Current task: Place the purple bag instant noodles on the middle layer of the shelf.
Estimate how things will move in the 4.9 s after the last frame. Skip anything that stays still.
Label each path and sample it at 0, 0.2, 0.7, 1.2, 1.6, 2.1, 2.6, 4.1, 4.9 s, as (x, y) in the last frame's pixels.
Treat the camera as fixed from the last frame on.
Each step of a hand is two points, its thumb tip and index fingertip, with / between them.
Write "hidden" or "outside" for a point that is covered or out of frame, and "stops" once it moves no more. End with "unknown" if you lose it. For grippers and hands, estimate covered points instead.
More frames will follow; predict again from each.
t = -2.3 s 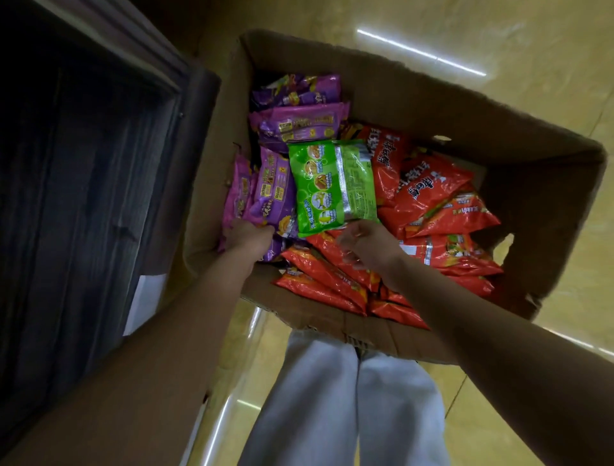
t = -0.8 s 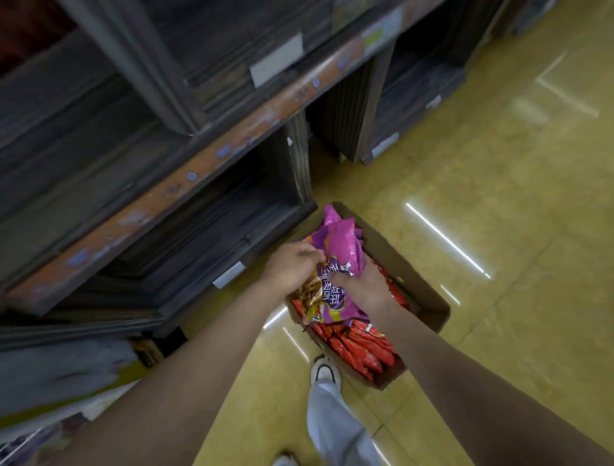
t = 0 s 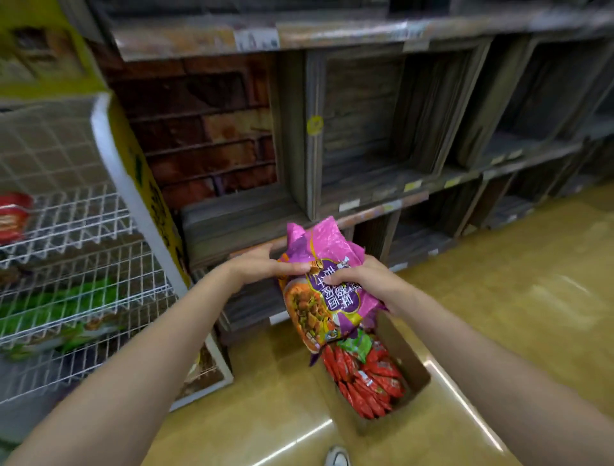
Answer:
purple instant noodle bag: (312, 259) (289, 241) (289, 232) (335, 238) (319, 253) (212, 279) (62, 347) (19, 326) (5, 309)
purple instant noodle bag: (328, 288) (311, 265) (361, 238) (460, 232) (435, 249) (306, 274) (130, 336) hidden (30, 265)
left hand: (319, 273)/(304, 252) (275, 257)/(281, 246) (324, 231)/(334, 245) (451, 224)/(399, 224) (410, 231)/(403, 238) (237, 281)/(234, 277) outside outside unknown
right hand: (327, 288)/(324, 269) (311, 255)/(301, 244) (390, 134)/(363, 194) (525, 228)/(464, 228) (463, 263)/(445, 241) (328, 273)/(322, 263) (138, 331)/(153, 301) unknown

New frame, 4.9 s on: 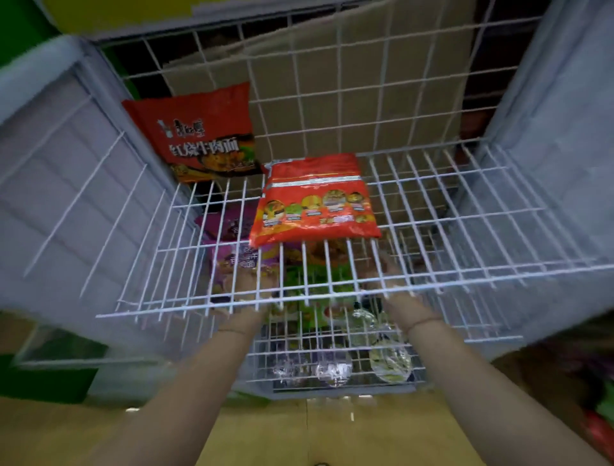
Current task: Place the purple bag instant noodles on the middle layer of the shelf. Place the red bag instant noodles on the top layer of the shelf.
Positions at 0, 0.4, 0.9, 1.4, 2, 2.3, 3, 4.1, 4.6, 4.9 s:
red instant noodle bag: hidden hidden hidden (584, 431) (584, 431) (584, 431) (602, 424) outside outside hidden
red instant noodle bag: hidden hidden hidden (603, 438) (603, 438) (603, 438) outside outside hidden hidden
right hand: (382, 289)/(386, 291) (538, 371)/(526, 351) outside outside outside outside outside outside unknown

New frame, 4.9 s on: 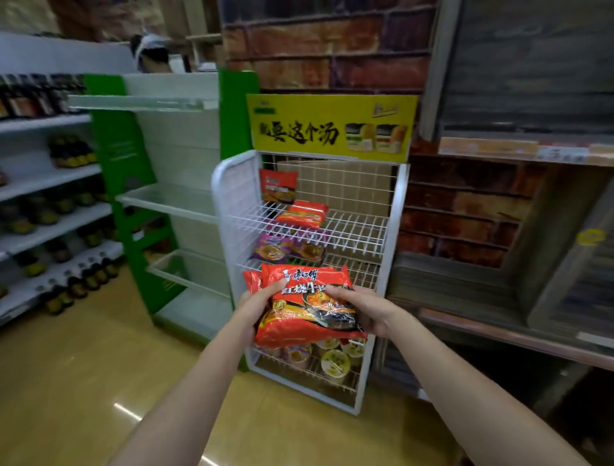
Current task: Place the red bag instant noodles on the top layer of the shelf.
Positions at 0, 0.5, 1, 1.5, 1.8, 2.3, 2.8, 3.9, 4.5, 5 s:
red instant noodle bag: (283, 317) (247, 278) (251, 259) (261, 199) (267, 190) (275, 197) (270, 188) hidden hidden hidden
red instant noodle bag: (309, 303) (284, 269) (298, 257) (295, 202) (300, 197) (313, 177) (312, 187) stops
left hand: (293, 284)/(284, 288) (255, 266)/(249, 260) (256, 255)/(249, 252) (256, 196)/(255, 195) (260, 188)/(260, 189) (268, 193)/(259, 180) (287, 197)/(287, 185) (384, 264)/(392, 263) (533, 441)/(546, 432) outside
right hand: (321, 292)/(324, 293) (289, 269)/(293, 271) (305, 255)/(306, 251) (301, 202)/(305, 200) (305, 197)/(312, 195) (316, 179)/(326, 175) (314, 199)/(327, 202) (402, 288)/(415, 292) outside outside

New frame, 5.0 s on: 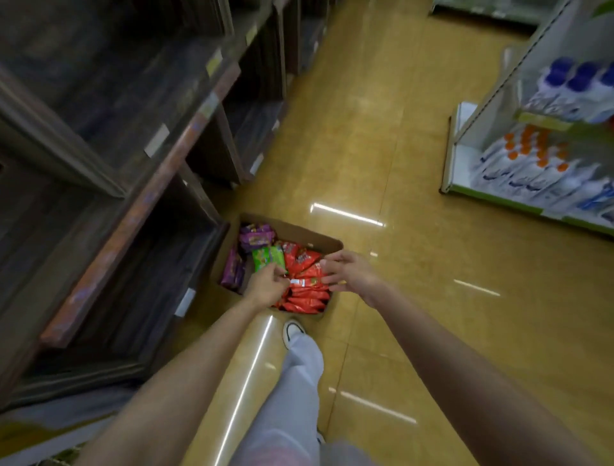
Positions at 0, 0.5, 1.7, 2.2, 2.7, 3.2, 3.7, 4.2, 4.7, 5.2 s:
red instant noodle bag: (299, 308) (299, 308) (308, 255) (303, 200) (182, 248) outside hidden (190, 307) (270, 150) outside
red instant noodle bag: (305, 302) (305, 302) (315, 243) (320, 197) (225, 233) outside hidden (209, 223) (433, 52) (252, 318)
left hand: (288, 281)/(284, 276) (288, 291)/(288, 290) (305, 250)/(299, 244) (273, 192)/(263, 196) (180, 248)/(185, 249) outside unknown
right hand: (319, 262)/(323, 260) (306, 271)/(308, 270) (313, 266)/(304, 241) (304, 200)/(304, 186) (224, 178)/(218, 216) outside unknown

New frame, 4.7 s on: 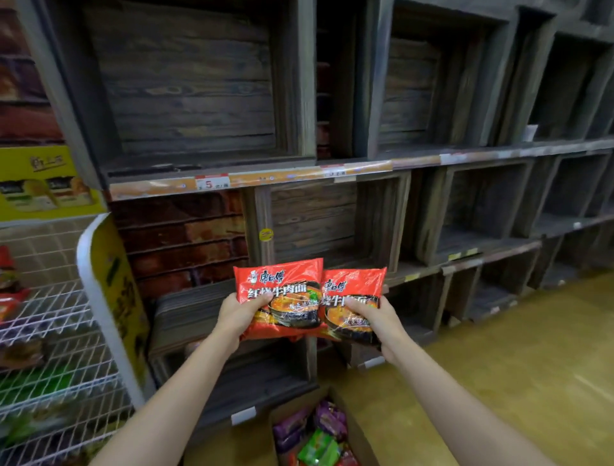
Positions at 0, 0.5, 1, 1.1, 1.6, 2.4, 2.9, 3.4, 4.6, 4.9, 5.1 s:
red instant noodle bag: (279, 299) (134, 354) outside outside outside outside outside outside outside stops
red instant noodle bag: (350, 305) (236, 324) (126, 370) (114, 369) (2, 412) outside outside outside outside outside outside
left hand: (275, 295)/(264, 294) (128, 354)/(119, 347) outside outside outside outside outside outside outside (20, 313)/(25, 312) (65, 328)/(69, 327)
right hand: (343, 302)/(355, 293) (245, 326)/(248, 313) (128, 367)/(137, 347) (113, 369)/(123, 347) outside/(15, 384) outside outside outside outside/(28, 301) (26, 313)/(33, 309) (69, 322)/(77, 320)

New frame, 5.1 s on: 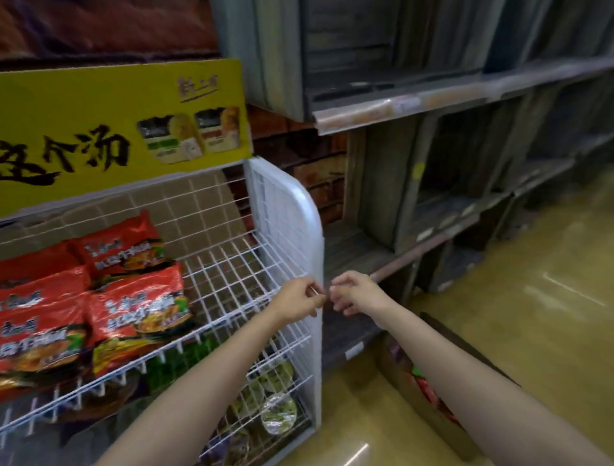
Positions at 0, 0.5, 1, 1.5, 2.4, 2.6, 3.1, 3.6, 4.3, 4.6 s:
red instant noodle bag: hidden (464, 424) (464, 424) (464, 424) (471, 422) (471, 407) (500, 346) (544, 276) (557, 197) (551, 182)
red instant noodle bag: hidden (467, 415) (467, 415) (467, 415) (475, 417) (475, 403) (509, 343) (536, 285) (554, 227) (550, 218)
left hand: (323, 296)/(321, 295) (476, 316)/(468, 310) (510, 304)/(503, 302) (479, 342)/(476, 342) (456, 410)/(456, 411) (460, 396)/(460, 399) (498, 337)/(497, 338) (545, 274)/(516, 261) (560, 200)/(518, 198) (542, 190)/(513, 193)
right hand: (331, 289)/(332, 285) (505, 321)/(508, 316) (538, 313)/(544, 311) (505, 344)/(507, 343) (472, 416)/(473, 415) (483, 412)/(483, 410) (496, 358)/(498, 339) (546, 285)/(536, 280) (568, 191)/(573, 194) (558, 188)/(545, 191)

